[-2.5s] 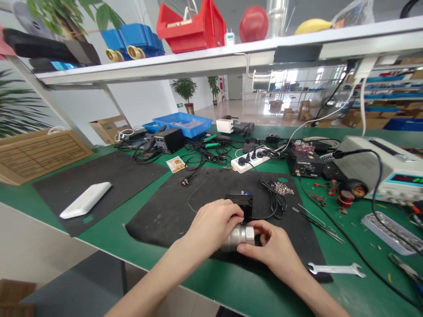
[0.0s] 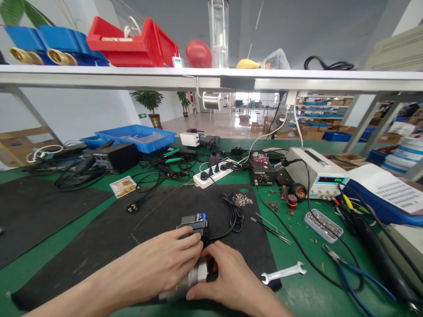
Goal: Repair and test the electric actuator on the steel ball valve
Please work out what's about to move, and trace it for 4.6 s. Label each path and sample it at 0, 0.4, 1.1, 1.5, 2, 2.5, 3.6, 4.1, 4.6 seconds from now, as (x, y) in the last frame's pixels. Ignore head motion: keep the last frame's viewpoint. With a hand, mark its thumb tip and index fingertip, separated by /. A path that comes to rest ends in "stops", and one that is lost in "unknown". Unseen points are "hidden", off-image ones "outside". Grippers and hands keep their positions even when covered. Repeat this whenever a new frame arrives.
steel ball valve with black electric actuator: (192, 257) (191, 258) (187, 257) (186, 260) (182, 263) (182, 262) (185, 256) stops
silver open-end wrench: (284, 273) (284, 273) (284, 273) (284, 273) (284, 273) (284, 273) (281, 280) (202, 241) (219, 248)
left hand: (188, 267)/(199, 261) (193, 262)/(203, 257) (170, 282)/(171, 262) (176, 287)/(174, 261) (164, 293)/(164, 265) (160, 294)/(162, 266) (196, 288)/(187, 260) stops
right hand: (186, 304)/(200, 263) (187, 306)/(200, 264) (196, 260)/(202, 260) (191, 253)/(194, 269) (191, 254)/(195, 271) (197, 251)/(197, 265) (275, 282)/(271, 283) (200, 247)/(201, 239) (220, 256)/(220, 250)

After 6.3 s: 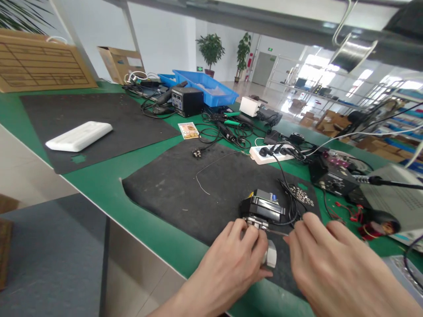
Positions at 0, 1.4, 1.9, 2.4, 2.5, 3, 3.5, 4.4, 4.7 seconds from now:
steel ball valve with black electric actuator: (261, 225) (264, 225) (261, 223) (261, 223) (263, 223) (262, 231) (262, 230) (257, 250) (258, 231)
silver open-end wrench: (286, 235) (286, 234) (277, 230) (279, 229) (282, 229) (319, 251) (345, 274) (290, 242) (274, 233)
left hand: (269, 276)/(262, 240) (268, 281)/(267, 242) (275, 275)/(266, 243) (278, 262)/(267, 236) (280, 267)/(266, 237) (246, 231)/(242, 225) (245, 226)/(247, 234) (269, 273)/(255, 232) (263, 275)/(251, 230)
right hand: (316, 262)/(305, 262) (308, 244)/(301, 250) (299, 240)/(291, 249) (301, 240)/(292, 246) (296, 236)/(290, 245) (335, 256)/(309, 246) (332, 270)/(336, 252) (240, 214)/(235, 214) (282, 232)/(278, 222)

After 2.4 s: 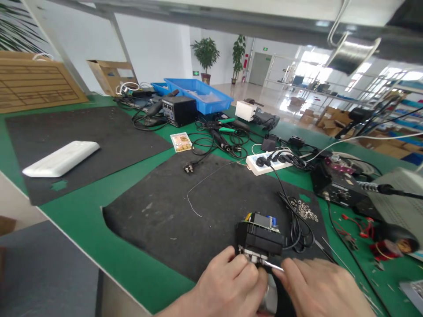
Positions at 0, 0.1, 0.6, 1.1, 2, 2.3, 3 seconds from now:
steel ball valve with black electric actuator: (258, 256) (261, 257) (258, 274) (258, 269) (253, 298) (255, 267) (257, 297)
silver open-end wrench: (279, 269) (280, 268) (312, 296) outside (287, 286) (273, 274) hidden
left hand: (278, 316)/(266, 273) outside/(264, 275) (239, 274)/(234, 265) (239, 263)/(241, 276) outside/(250, 275) outside/(246, 269) outside/(253, 275)
right hand: (306, 280)/(295, 289) (300, 274)/(292, 287) outside/(316, 301) outside (228, 262)/(222, 263) (281, 283)/(276, 268) (228, 274)/(213, 279)

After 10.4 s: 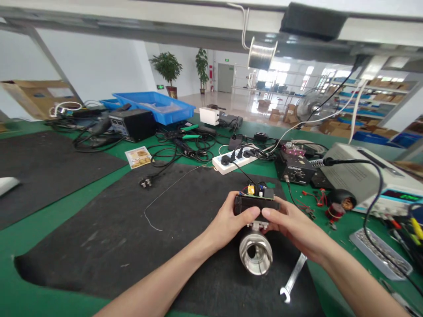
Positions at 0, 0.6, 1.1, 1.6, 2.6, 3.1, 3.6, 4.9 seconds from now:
steel ball valve with black electric actuator: (256, 227) (256, 233) (249, 217) (250, 218) (256, 245) stops
left hand: (257, 209)/(249, 199) (258, 216)/(249, 200) (252, 210)/(246, 198) (252, 206)/(246, 196) (266, 246)/(254, 203) stops
right hand: (263, 210)/(256, 200) (282, 187)/(273, 175) unknown

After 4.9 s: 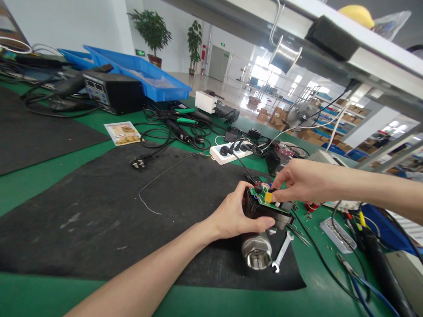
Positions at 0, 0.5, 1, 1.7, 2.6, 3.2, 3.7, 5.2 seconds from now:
steel ball valve with black electric actuator: (262, 225) (261, 224) (263, 228) (261, 226) (272, 232) (272, 236) (273, 236) (276, 238)
left hand: (273, 224)/(257, 193) (274, 225)/(257, 194) (275, 231)/(261, 194) (272, 231)/(263, 191) (279, 212)/(272, 210) (277, 215)/(271, 214) (281, 215)/(274, 216) (289, 206)/(281, 200)
right hand: (272, 199)/(277, 200) (271, 200)/(272, 208) (276, 204)/(284, 210) (275, 214)/(276, 178) (269, 222)/(272, 191) (272, 226)/(275, 194) stops

